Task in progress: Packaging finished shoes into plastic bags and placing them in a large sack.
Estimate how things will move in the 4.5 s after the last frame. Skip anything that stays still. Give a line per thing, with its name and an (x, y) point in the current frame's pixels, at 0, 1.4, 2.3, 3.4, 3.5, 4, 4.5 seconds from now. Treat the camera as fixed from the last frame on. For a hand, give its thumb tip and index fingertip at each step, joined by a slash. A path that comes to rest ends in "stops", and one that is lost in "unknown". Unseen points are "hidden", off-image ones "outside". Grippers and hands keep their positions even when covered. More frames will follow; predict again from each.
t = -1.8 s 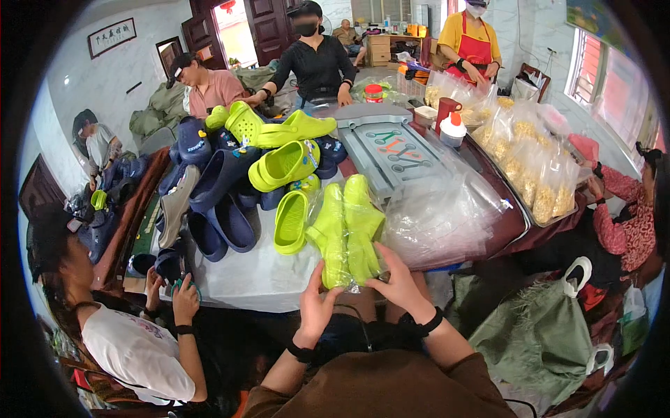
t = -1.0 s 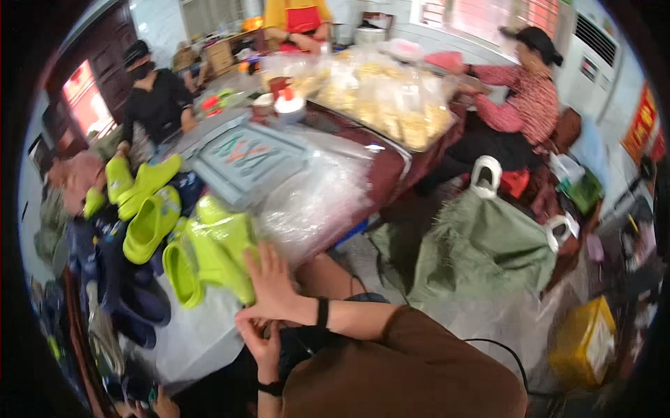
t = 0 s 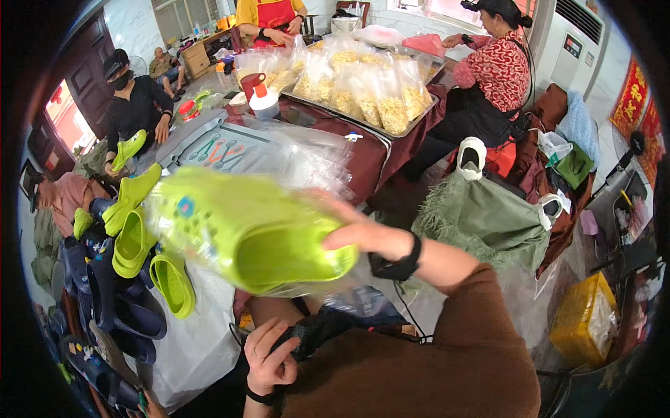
bagged pair of lime green clogs: (249, 232) (460, 248) hidden hidden hidden hidden hidden
large green woven sack: (484, 222) (486, 191) (482, 228) (486, 218) (484, 220) (476, 229) (467, 229)
left hand: (283, 350)/(292, 336) (421, 260)/(421, 258) (399, 269)/(413, 257) (405, 256)/(415, 255) (414, 263)/(422, 260) (434, 266)/(442, 259) (398, 256)/(403, 253)
right hand: (324, 246)/(296, 194) (472, 244)/(478, 235) (549, 241)/(554, 242) (435, 264)/(436, 258) (438, 288)/(435, 283) (481, 300)/(477, 301) (451, 283)/(446, 275)

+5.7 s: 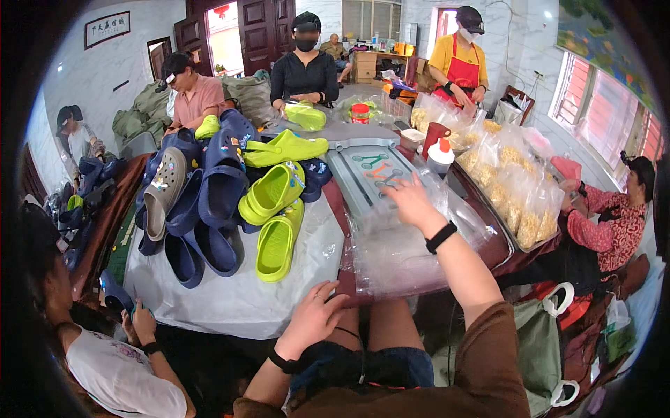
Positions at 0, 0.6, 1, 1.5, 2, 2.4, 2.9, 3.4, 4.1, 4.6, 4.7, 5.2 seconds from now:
clear plastic bag: (408, 242) (410, 251) (392, 276) (375, 286) (310, 292) (309, 291) (302, 220) (303, 214) (300, 238) (310, 231) (301, 231) (305, 228)
lime green clog: (274, 190) (274, 190) (274, 190) (274, 190) (274, 190) (291, 190) (431, 180) (349, 289) (376, 287) (377, 334) (381, 323) (386, 295)
left hand: (341, 314)/(346, 297) (394, 305)/(402, 274) (374, 325)/(380, 297) (350, 314)/(362, 295) (313, 324)/(317, 308) (317, 326)/(325, 307) (310, 268)/(334, 241) (324, 290)/(332, 273) (322, 284)/(320, 275) (314, 278)/(315, 263) (308, 279)/(310, 261) (321, 280)/(324, 259)
right hand: (400, 197)/(384, 185) (422, 270)/(427, 268) (405, 328)/(407, 325) (373, 346)/(376, 334) (245, 230)/(262, 196) (279, 213)/(291, 201) (508, 262)/(495, 222) (434, 334)/(418, 289) (405, 321)/(405, 291) (446, 368)/(444, 344) (443, 366)/(440, 340) (405, 363)/(414, 337)

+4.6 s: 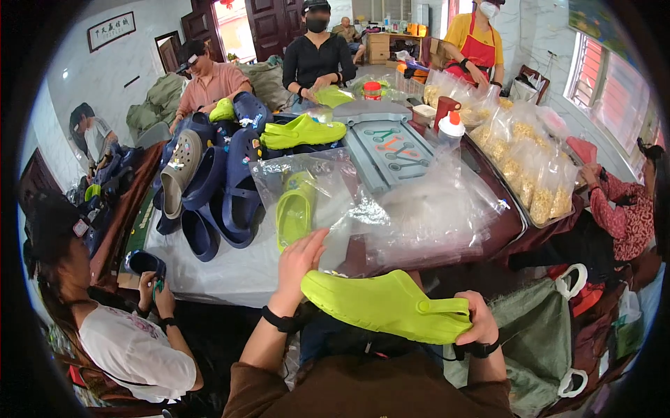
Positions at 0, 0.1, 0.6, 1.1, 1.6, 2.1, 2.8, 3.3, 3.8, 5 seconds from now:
clear plastic bag: (319, 201) (310, 200) (313, 196) (331, 202) (323, 220) (332, 219) (328, 218) (344, 205) (318, 197) (324, 200)
lime green clog: (385, 305) (389, 294) (395, 266) (353, 246) (338, 227) (358, 209) (349, 207) (351, 205) (327, 181) (345, 197)
lime green clog: (296, 211) (296, 211) (296, 211) (296, 211) (296, 211) (296, 211) (287, 229) (277, 193) (358, 203) (368, 278)
left hand: (324, 247)/(324, 232) (317, 248)/(319, 229) (328, 247)/(332, 225) (366, 267)/(372, 241) (318, 271)/(316, 242) (312, 281)/(319, 255) (297, 277)/(288, 264) (334, 306)/(315, 302) (371, 283)/(366, 272) (331, 250)/(331, 241)
right hand: (453, 343)/(452, 318) (449, 340)/(448, 312) (411, 336)/(422, 309) (369, 311)/(378, 285) (339, 273)/(351, 253) (352, 257)/(371, 237) (352, 251)/(369, 234) (352, 246)/(371, 222) (372, 266)/(378, 238) (404, 304)/(409, 274)

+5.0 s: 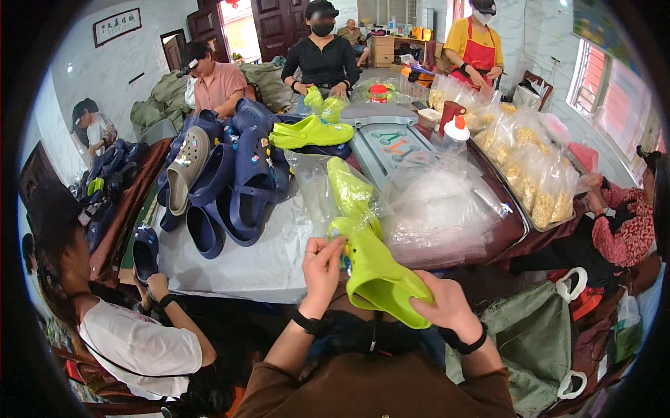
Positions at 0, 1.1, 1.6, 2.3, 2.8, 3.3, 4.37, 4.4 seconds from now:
clear plastic bag: (333, 199) (340, 206) (330, 216) (328, 224) (324, 223) (333, 227) stops
lime green clog: (354, 195) (364, 203) (352, 208) (345, 214) (337, 216) (348, 221) (333, 214) (336, 215)
lime green clog: (379, 274) (333, 210) (321, 222) (309, 223) (306, 221) (314, 223) (309, 229) (311, 232)
left hand: (339, 248)/(340, 239) (353, 266)/(358, 257) (324, 267)/(326, 260) (331, 273)/(295, 244) (319, 272)/(295, 250) (331, 279)/(306, 256) (353, 301)/(327, 267) (353, 301)/(327, 267)
right hand: (410, 301)/(415, 272) (342, 242)/(359, 230) (359, 255)/(375, 227) (370, 253)/(384, 225) (370, 256)/(373, 254) (364, 268)/(380, 241) (342, 274)/(365, 224) (342, 274)/(365, 224)

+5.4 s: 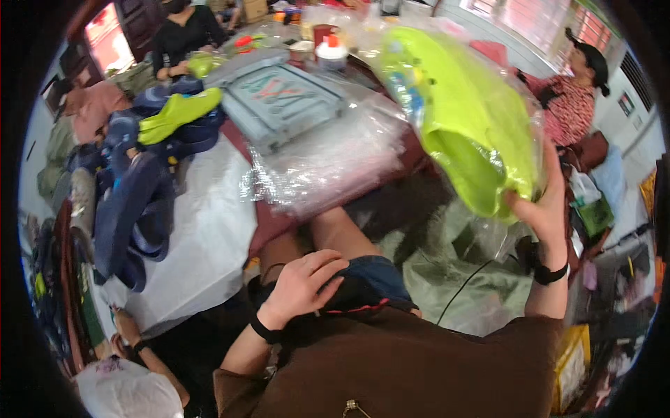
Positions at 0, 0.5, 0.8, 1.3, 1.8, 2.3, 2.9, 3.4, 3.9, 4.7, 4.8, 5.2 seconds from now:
large green woven sack: (461, 266) (461, 266) (461, 266) (493, 237) (486, 242) (466, 236) (491, 244) stops
clear plastic bag: (466, 125) (507, 253) (488, 254) (461, 273) hidden hidden hidden hidden hidden hidden hidden hidden
lime green clog: (502, 110) (516, 238) (495, 244) hidden hidden hidden hidden hidden hidden hidden hidden hidden
lime green clog: (461, 131) (505, 256) (484, 255) (460, 273) hidden hidden hidden hidden hidden hidden hidden hidden
navy clog with charms: (282, 265) (282, 265) (282, 265) (282, 265) (282, 265) (273, 272) (272, 279) (200, 202) (212, 197) stops
left hand: (338, 279)/(346, 264) (374, 285)/(381, 273) (351, 272)/(352, 254) (352, 280)/(354, 261) (351, 277)/(352, 258) (285, 259)/(275, 249) (276, 278)/(268, 268) (194, 208)/(183, 197) (292, 205)/(272, 174) (340, 210)/(328, 170) (346, 202)/(330, 159) (344, 199)/(339, 171)
right hand: (511, 195)/(532, 134) (524, 270)/(538, 242) (492, 253)/(507, 246) (467, 271)/(458, 281) (446, 286)/(446, 293) (465, 271)/(469, 260) (331, 233)/(330, 224) (339, 133)/(330, 119) (317, 199)/(315, 157) (334, 150)/(335, 149) (331, 145)/(332, 143) (329, 141)/(329, 137)

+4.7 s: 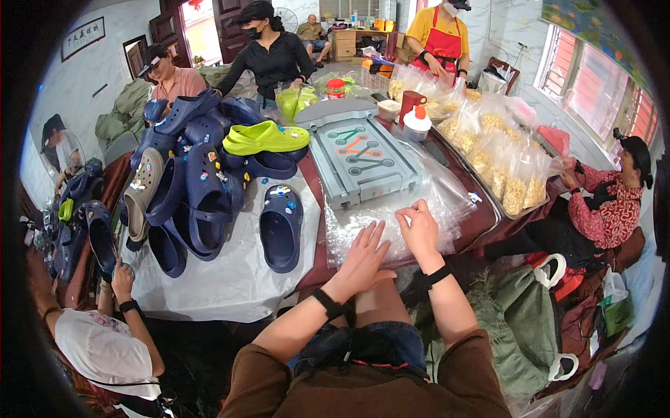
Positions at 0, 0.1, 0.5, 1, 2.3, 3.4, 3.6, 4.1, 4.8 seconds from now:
navy clog with charms: (281, 228) (281, 228) (281, 228) (281, 228) (277, 224) (420, 226) (389, 231) (353, 304) (358, 315)
clear plastic bag: (393, 222) (393, 222) (390, 216) (402, 227) (192, 212) (311, 220) (301, 230) (276, 226) (272, 227)
left hand: (390, 273)/(390, 235) (397, 267)/(394, 225) (394, 262)/(396, 236) (401, 288)/(400, 252) (180, 273)/(177, 267) (285, 250)/(278, 251) (270, 255)/(263, 252) (292, 249)/(286, 234) (308, 240)/(284, 218)
right hand: (399, 217)/(399, 216) (398, 212)/(399, 211) (398, 210)/(399, 206) (474, 219)/(471, 213) (272, 268)/(279, 249) (466, 281)/(460, 268) (450, 293)/(444, 279) (436, 339)/(431, 321) (415, 347)/(420, 326)

